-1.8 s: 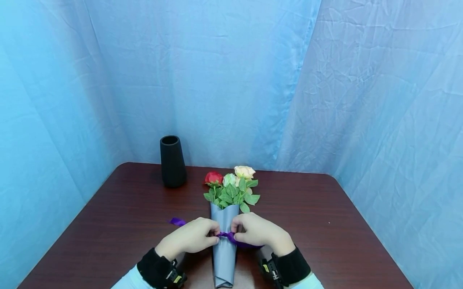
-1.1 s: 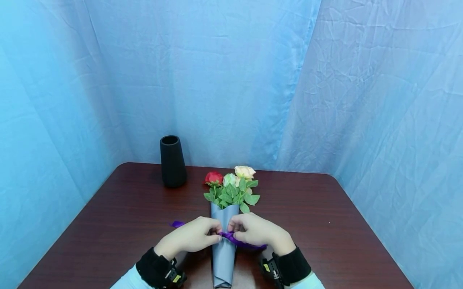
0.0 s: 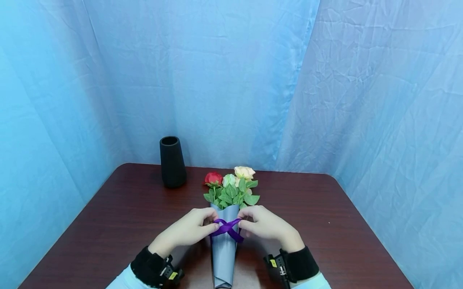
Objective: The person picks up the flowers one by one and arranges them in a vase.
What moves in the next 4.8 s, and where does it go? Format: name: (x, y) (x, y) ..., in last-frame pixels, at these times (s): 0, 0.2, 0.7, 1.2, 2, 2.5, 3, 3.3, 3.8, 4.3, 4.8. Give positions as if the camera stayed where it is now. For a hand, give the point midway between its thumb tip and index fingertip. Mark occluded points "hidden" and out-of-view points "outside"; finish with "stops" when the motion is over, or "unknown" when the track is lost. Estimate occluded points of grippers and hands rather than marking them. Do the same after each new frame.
purple ribbon: (226, 228) (227, 228) (219, 229) (208, 241) stops
left hand: (220, 225) (218, 221) (212, 210) (204, 206) (180, 200) (168, 207) (162, 212) (159, 213) (153, 213) (155, 194) (163, 187)
right hand: (240, 224) (241, 221) (247, 216) (254, 214) (272, 201) (284, 206) (294, 214) (299, 219) (302, 219) (299, 199) (292, 189)

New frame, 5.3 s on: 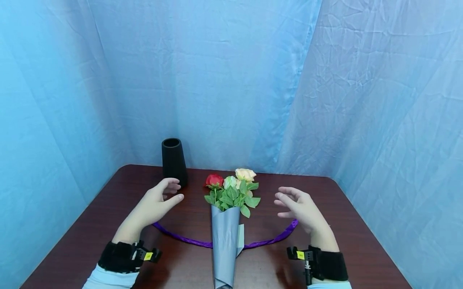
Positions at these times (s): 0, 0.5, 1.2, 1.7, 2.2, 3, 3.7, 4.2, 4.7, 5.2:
left hand: (183, 188) (199, 198) (211, 209) (214, 215) (216, 219) (216, 222) (215, 219) (217, 214) (219, 212) (213, 213)
right hand: (280, 191) (267, 199) (249, 211) (240, 222) (236, 229) (235, 234) (235, 234) (235, 227) stops

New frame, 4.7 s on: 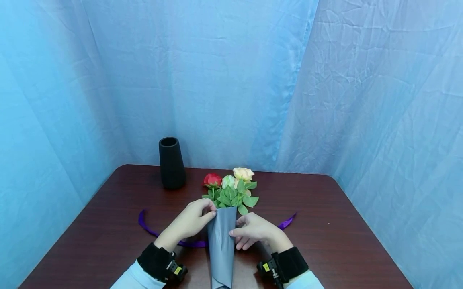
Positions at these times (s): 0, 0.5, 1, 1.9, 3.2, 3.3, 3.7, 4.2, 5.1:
gray-blue wrapping paper: (222, 246) (220, 246) (219, 245) (216, 245) (209, 244) (210, 243) (212, 242) (213, 242) (219, 247)
left hand: (217, 212) (211, 214) (203, 219) (201, 215) (177, 224) (179, 221) (186, 211) (194, 210) (210, 215)
right hand: (234, 227) (234, 227) (234, 228) (235, 228) (239, 220) (241, 215) (246, 198) (241, 198) (227, 209)

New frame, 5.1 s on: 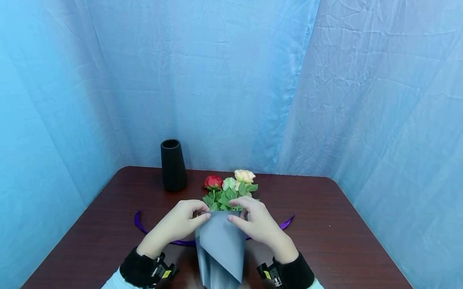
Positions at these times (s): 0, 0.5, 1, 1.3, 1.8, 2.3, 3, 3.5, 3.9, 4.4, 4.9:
gray-blue wrapping paper: (221, 247) (224, 250) (224, 252) (224, 251) (224, 252) (226, 252) (229, 252) (233, 253) stops
left hand: (212, 215) (219, 221) (221, 223) (220, 221) (215, 215) (213, 216) stops
right hand: (229, 210) (223, 219) (224, 223) (225, 222) (232, 217) (249, 214) (265, 219) (276, 229) (281, 242) (283, 248) (286, 249)

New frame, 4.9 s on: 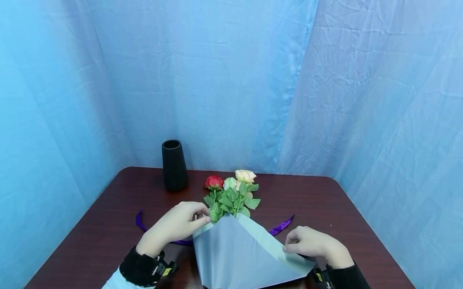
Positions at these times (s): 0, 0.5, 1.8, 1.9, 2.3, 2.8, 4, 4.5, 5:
gray-blue wrapping paper: (236, 254) (235, 255) (237, 255) (237, 255) (237, 255) (233, 255) (227, 254) stops
left hand: (212, 218) (205, 212) (196, 226) (198, 226) (201, 223) (203, 221) (187, 234) (170, 248) (166, 249)
right hand: (286, 248) (288, 239) (266, 241) stops

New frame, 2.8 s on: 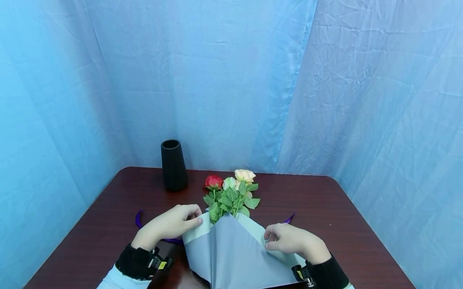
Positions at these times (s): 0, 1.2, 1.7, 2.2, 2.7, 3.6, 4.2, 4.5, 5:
left hand: (203, 221) (186, 234) (170, 248) (165, 249) (168, 242) (198, 225) (198, 232) (196, 235) (195, 240)
right hand: (266, 243) (266, 243) (267, 243) (267, 243) (270, 235) (258, 214) (257, 229) (258, 234) (259, 237)

